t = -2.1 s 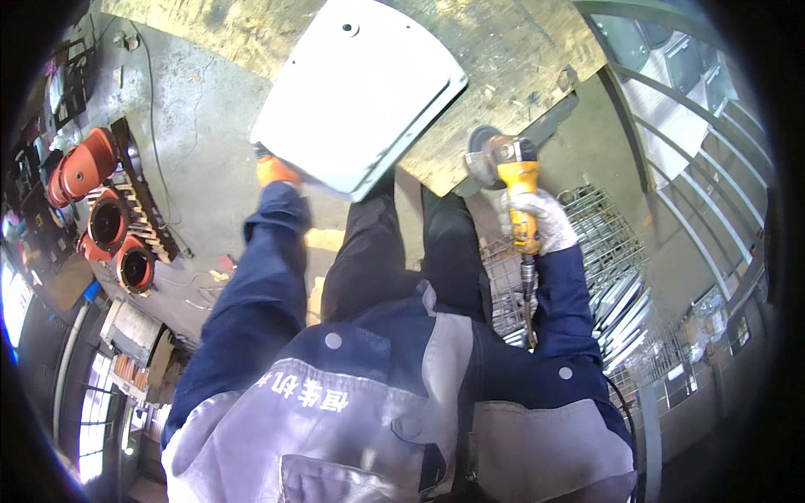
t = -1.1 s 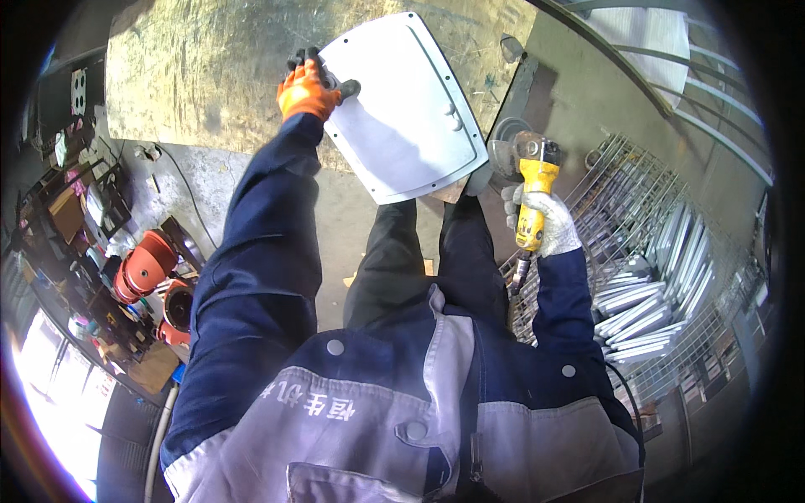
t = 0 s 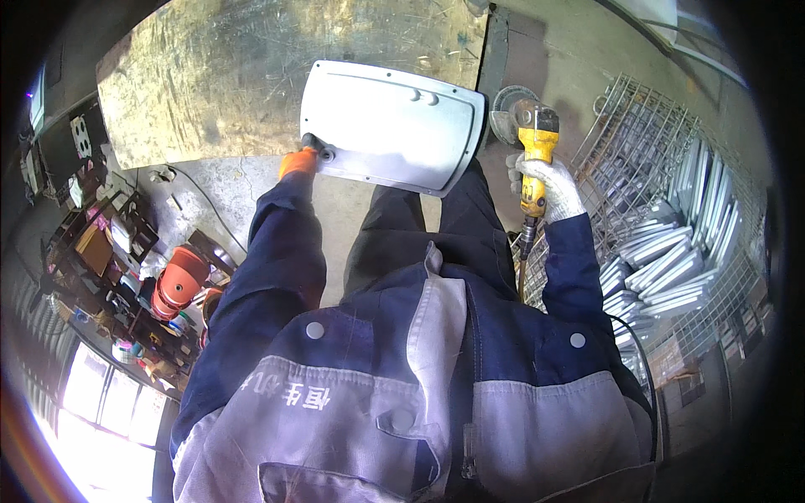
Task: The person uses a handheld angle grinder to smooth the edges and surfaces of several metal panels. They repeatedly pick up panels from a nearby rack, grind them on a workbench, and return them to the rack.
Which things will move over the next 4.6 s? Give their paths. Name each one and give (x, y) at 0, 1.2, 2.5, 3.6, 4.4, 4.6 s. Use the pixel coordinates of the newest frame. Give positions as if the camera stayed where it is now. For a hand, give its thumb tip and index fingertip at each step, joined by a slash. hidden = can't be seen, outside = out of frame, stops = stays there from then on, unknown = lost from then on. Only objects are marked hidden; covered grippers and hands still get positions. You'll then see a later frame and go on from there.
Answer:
yellow angle grinder: (535, 146) (466, 110) (513, 110) (476, 134) (512, 222) (503, 212)
gray metal panel: (392, 127) (388, 148) (366, 145) (359, 144) stops
left hand: (310, 143)/(299, 159) (326, 180)/(324, 179) (278, 183)/(297, 182) (273, 179)/(294, 181) (269, 180)/(289, 188) (273, 182)/(295, 190)
right hand: (522, 165)/(517, 160) (459, 127)/(466, 127) (509, 126)/(506, 130) (474, 139)/(468, 141) (511, 247)/(509, 238) (499, 244)/(500, 235)

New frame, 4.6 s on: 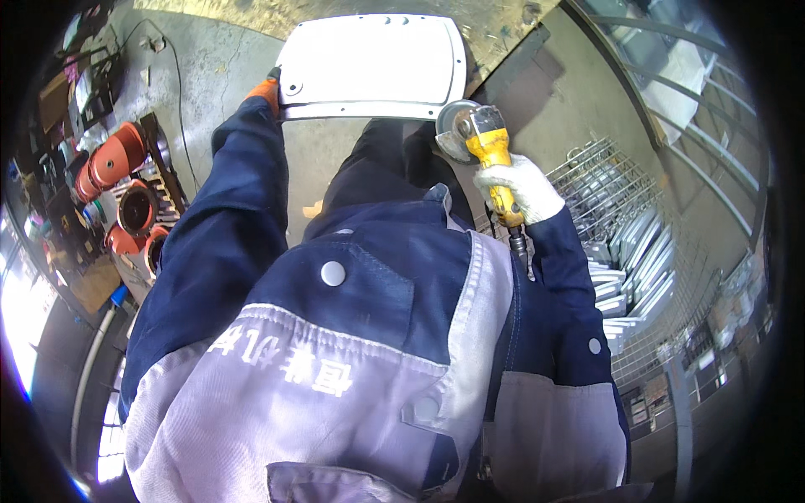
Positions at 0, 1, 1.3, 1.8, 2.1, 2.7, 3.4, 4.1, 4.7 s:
yellow angle grinder: (491, 151) (408, 114) (463, 124) (471, 48) (470, 43) (470, 116) (540, 159) (544, 210) (493, 185)
gray metal panel: (371, 65) (358, 65) (363, 66) (370, 74) (371, 74) (371, 73) (324, 46) outside outside
left hand: (273, 64)/(286, 83) (286, 70)/(296, 88) (284, 70)/(299, 87) (290, 85)/(303, 106) (292, 88)/(303, 108) (287, 82)/(303, 104) (295, 81)/(288, 80) outside outside
right hand: (479, 174)/(478, 173) (405, 138)/(411, 134) (454, 145)/(459, 144) (465, 55)/(465, 60) (464, 47)/(464, 54) (472, 125)/(466, 136) (549, 175)/(536, 169) (541, 231)/(530, 223) (478, 192)/(471, 184)

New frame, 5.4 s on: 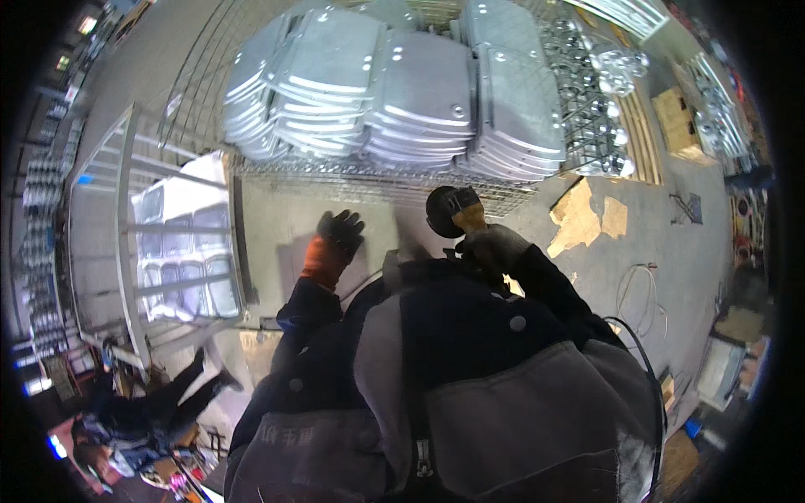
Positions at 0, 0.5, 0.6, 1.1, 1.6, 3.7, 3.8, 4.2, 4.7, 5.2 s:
yellow angle grinder: (465, 219) (558, 166) (566, 153) (564, 109) (494, 83) (352, 386) (357, 388) (380, 388) (383, 390) (351, 368)
gray metal panel: (425, 80) (425, 78) (426, 79) (428, 66) (347, 181) (383, 356) (384, 355) (382, 349) (382, 346) (386, 344)
left hand: (349, 230)/(357, 219) (402, 124)/(413, 134) (409, 125)/(412, 128) (422, 87)/(413, 75) (327, 221)/(324, 202) (432, 393)/(421, 368) (432, 391)/(422, 367) (431, 382)/(424, 360) stops
right hand: (471, 263)/(463, 253) (562, 194)/(546, 191) (569, 181)/(554, 180) (572, 129)/(556, 133) (515, 109)/(500, 107) (360, 382)/(359, 371) (367, 384)/(366, 373) (390, 383)/(387, 373) (393, 386)/(389, 372) (362, 366)/(359, 355)

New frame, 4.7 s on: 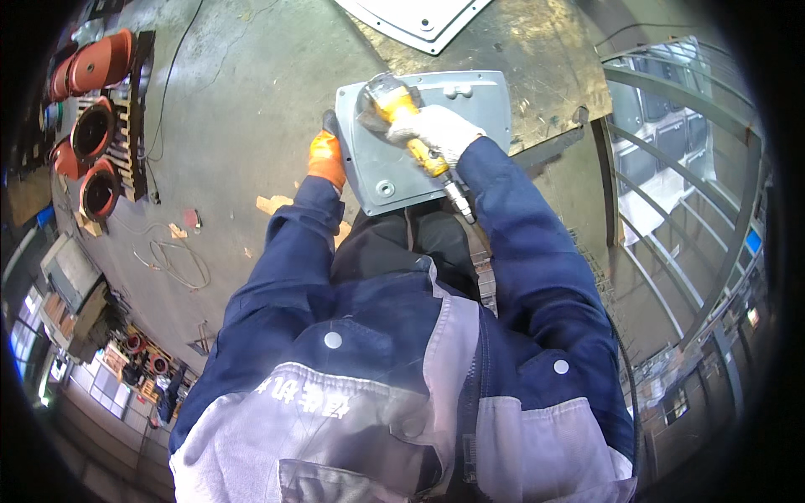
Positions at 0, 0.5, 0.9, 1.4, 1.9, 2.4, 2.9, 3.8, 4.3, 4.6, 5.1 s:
yellow angle grinder: (399, 112) (453, 108) (515, 113) (518, 110) (520, 119) (520, 202) (479, 257) (459, 244) (482, 232) (498, 223) (502, 221)
gray metal panel: (421, 138) (414, 138) (417, 135) (415, 133) (413, 132) (413, 133) (428, 135) (428, 125) (426, 127) (415, 118) (409, 116)
left hand: (328, 115)/(350, 121) (325, 117)/(346, 124) (324, 117)/(341, 125) (324, 118)/(336, 121) (318, 115)/(332, 121) (333, 105)/(341, 108) (341, 84)/(360, 96) (333, 76)/(343, 87) (337, 78)/(348, 89) (331, 85)/(328, 85) (320, 92)/(319, 85)
right hand: (391, 137)/(404, 142) (442, 126)/(450, 130) (506, 122)/(504, 128) (509, 118)/(507, 121) (516, 123)/(510, 123) (518, 208)/(507, 207) (468, 287)/(465, 276) (454, 276)/(454, 256) (471, 260)/(471, 245) (485, 249)/(484, 235) (490, 244)/(489, 234)

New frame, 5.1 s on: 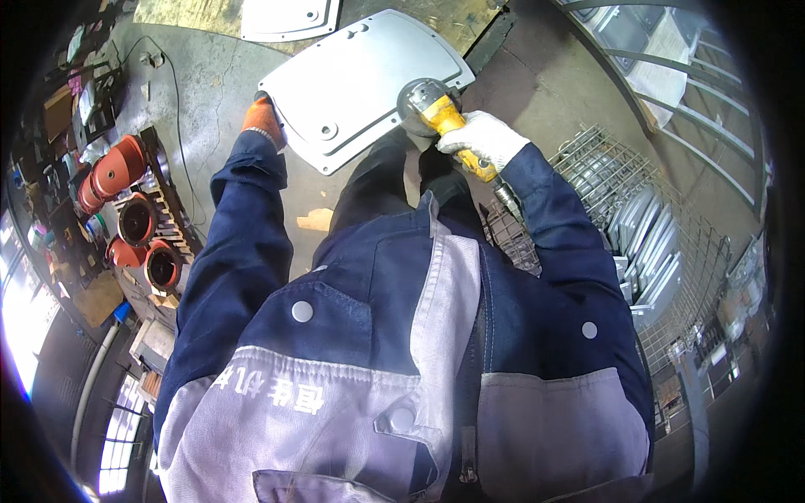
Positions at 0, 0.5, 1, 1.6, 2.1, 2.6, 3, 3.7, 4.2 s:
yellow angle grinder: (444, 119) (505, 89) (375, 91) (333, 93) (421, 158) (508, 128) (508, 102) (462, 167) (469, 203)
gray metal panel: (365, 88) (365, 90) (366, 95) (365, 82) (369, 81) (379, 90) (380, 93) (386, 88) (388, 74)
left hand: (280, 105)/(280, 101) (261, 92)/(288, 94) (282, 91)/(309, 93) (273, 79)/(311, 85) (299, 61)/(315, 79) (289, 98)/(309, 96) (290, 106)/(311, 104) (297, 96)/(315, 100) (298, 89)/(324, 88)
right hand: (440, 145)/(444, 140) (495, 101)/(498, 108) (379, 116)/(387, 117) (333, 115)/(345, 115) (426, 187)/(429, 182) (501, 136)/(496, 141) (501, 107)/(494, 111) (458, 187)/(451, 185) (462, 232)/(461, 223)

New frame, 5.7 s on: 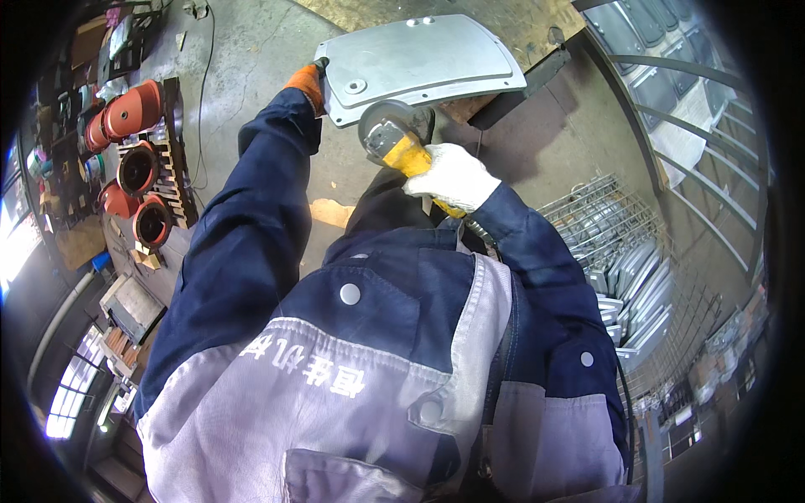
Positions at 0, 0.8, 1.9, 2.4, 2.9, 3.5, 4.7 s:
yellow angle grinder: (407, 156) (497, 138) (495, 58) (493, 68) (493, 130) (498, 48) (524, 123)
gray metal panel: (418, 65) (414, 70) (404, 91) (403, 91) (402, 89) (405, 91) (401, 71)
left hand: (326, 59)/(335, 70) (316, 66)/(328, 76) (326, 86)/(336, 97) (326, 84)/(336, 94) (323, 80)/(332, 89) (325, 80)/(332, 91) (315, 59)/(322, 65)
right hand: (409, 188)/(417, 173) (487, 161)/(488, 156) (490, 68)/(489, 74) (488, 76)/(487, 82) (488, 139)/(484, 144) (494, 56)/(493, 62) (516, 142)/(513, 143)

